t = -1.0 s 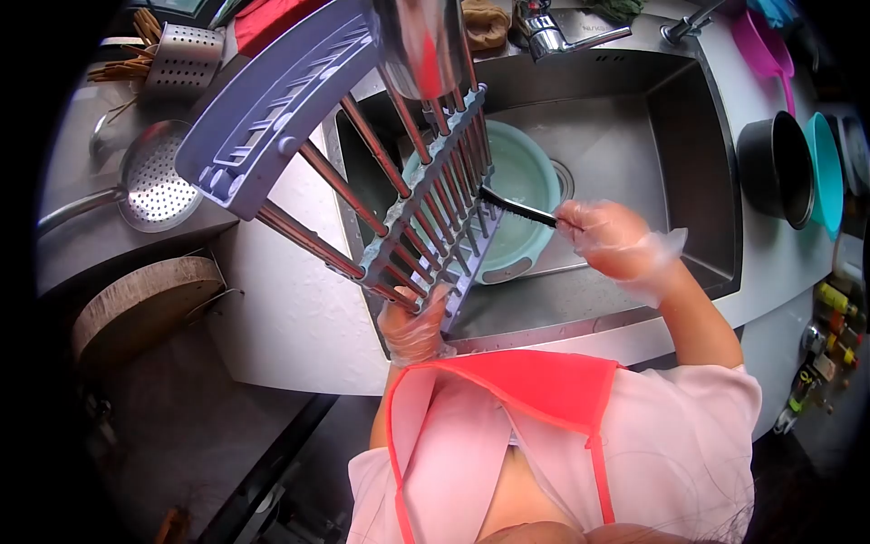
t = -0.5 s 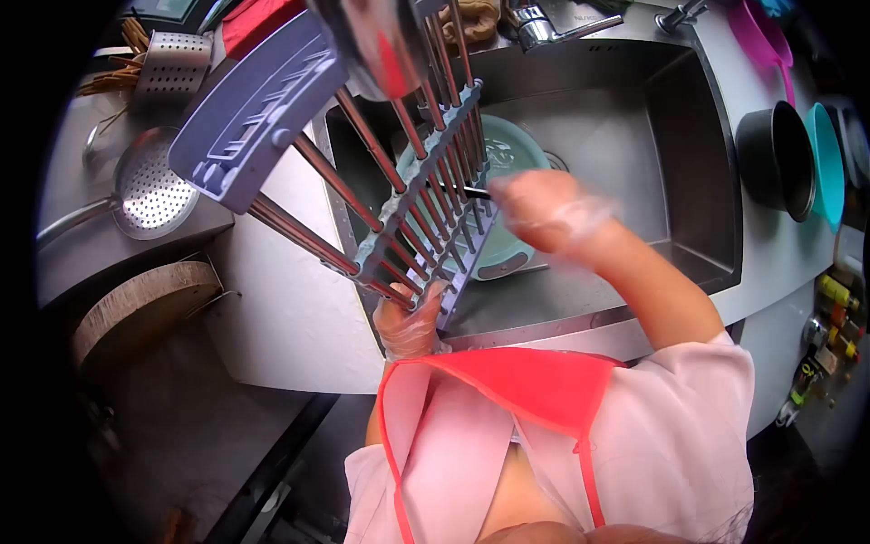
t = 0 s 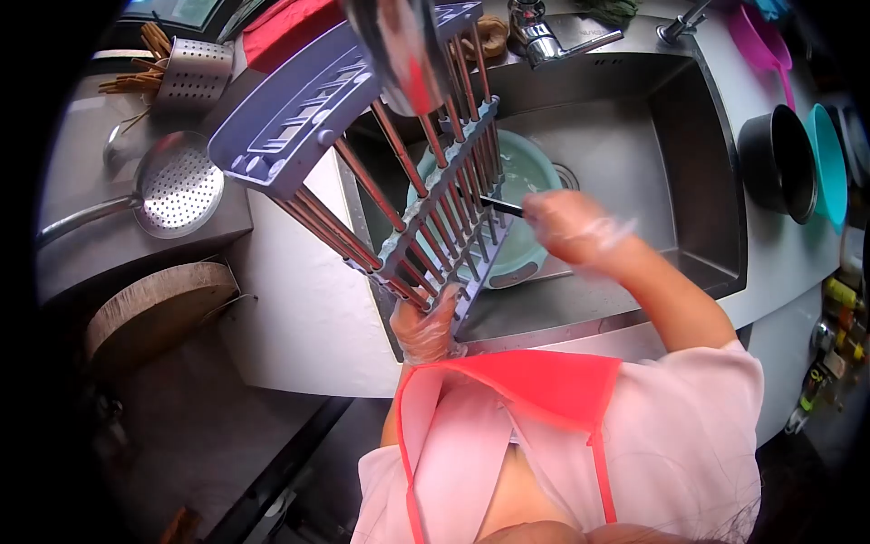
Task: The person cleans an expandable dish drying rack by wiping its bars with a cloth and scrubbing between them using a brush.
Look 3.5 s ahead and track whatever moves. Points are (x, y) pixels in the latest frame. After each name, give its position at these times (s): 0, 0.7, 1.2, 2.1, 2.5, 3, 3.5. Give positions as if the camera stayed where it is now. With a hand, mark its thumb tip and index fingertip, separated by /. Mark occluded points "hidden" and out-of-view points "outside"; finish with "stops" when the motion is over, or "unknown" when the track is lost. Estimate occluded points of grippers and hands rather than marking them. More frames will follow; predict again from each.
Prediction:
purple expandable dish rack with steel bars: (419, 188) (406, 186) (388, 188) (395, 198) (417, 188) (417, 184) (413, 193)
black scrub brush: (506, 208) (557, 225) (542, 230) (500, 233) (499, 227) (484, 220) (563, 220)
left hand: (455, 286)/(434, 283) (448, 291)/(439, 300) (449, 301)/(436, 303) (443, 298)/(437, 299) (442, 300)/(444, 294) (453, 299)/(444, 298) (455, 304)/(443, 298)
right hand: (535, 220)/(531, 216) (585, 239)/(582, 245) (576, 244)/(575, 246) (540, 245)/(537, 246) (539, 241)/(532, 239) (526, 235)/(522, 236) (589, 236)/(592, 245)

